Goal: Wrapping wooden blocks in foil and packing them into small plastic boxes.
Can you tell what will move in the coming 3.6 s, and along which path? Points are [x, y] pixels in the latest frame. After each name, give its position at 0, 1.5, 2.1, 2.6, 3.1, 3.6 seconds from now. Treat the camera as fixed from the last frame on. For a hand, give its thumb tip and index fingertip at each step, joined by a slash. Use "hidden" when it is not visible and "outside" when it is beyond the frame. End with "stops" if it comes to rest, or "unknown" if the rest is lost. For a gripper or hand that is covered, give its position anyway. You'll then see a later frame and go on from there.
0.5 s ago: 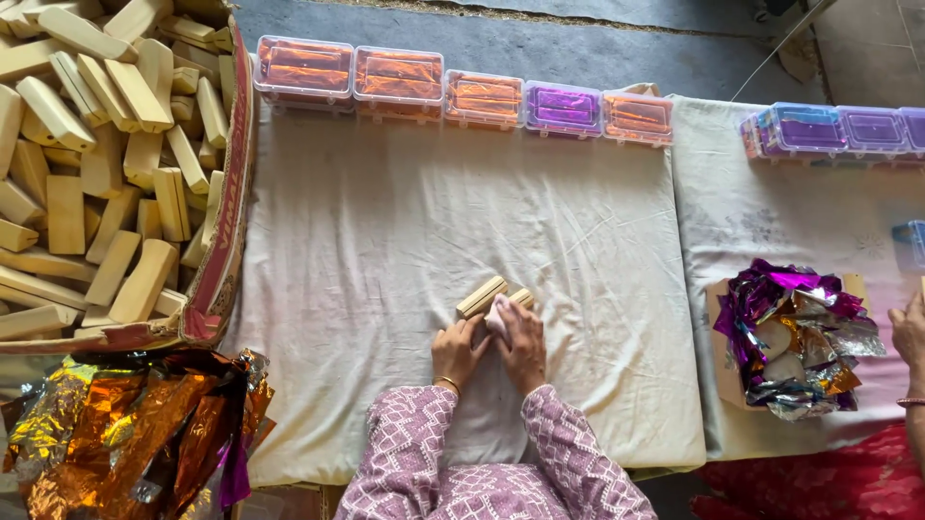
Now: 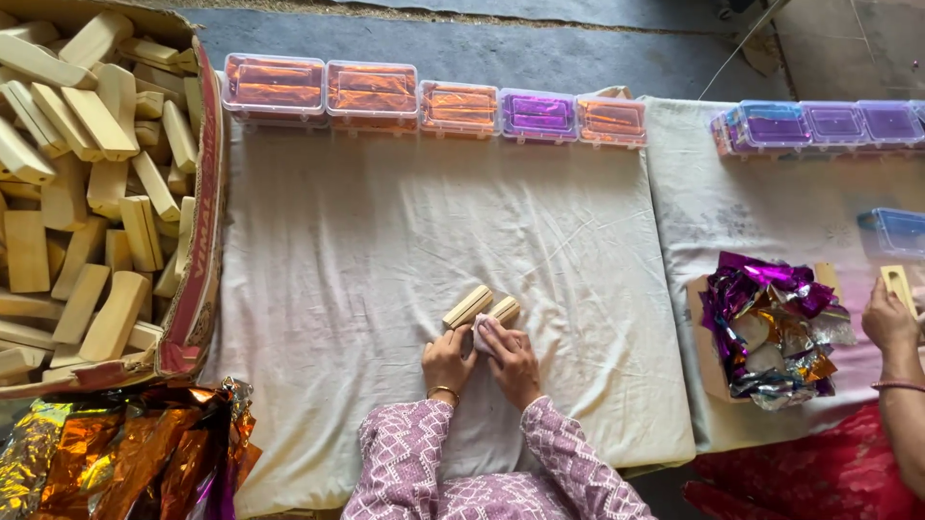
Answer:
small white cloth: [483, 334] [508, 315] [516, 312] [516, 310] [512, 313] [523, 307]
right hand: [491, 357]/[481, 327] [514, 331]/[506, 309] [522, 325]/[516, 297] [520, 327]/[516, 297] [516, 331]/[512, 302] [523, 323]/[524, 293]

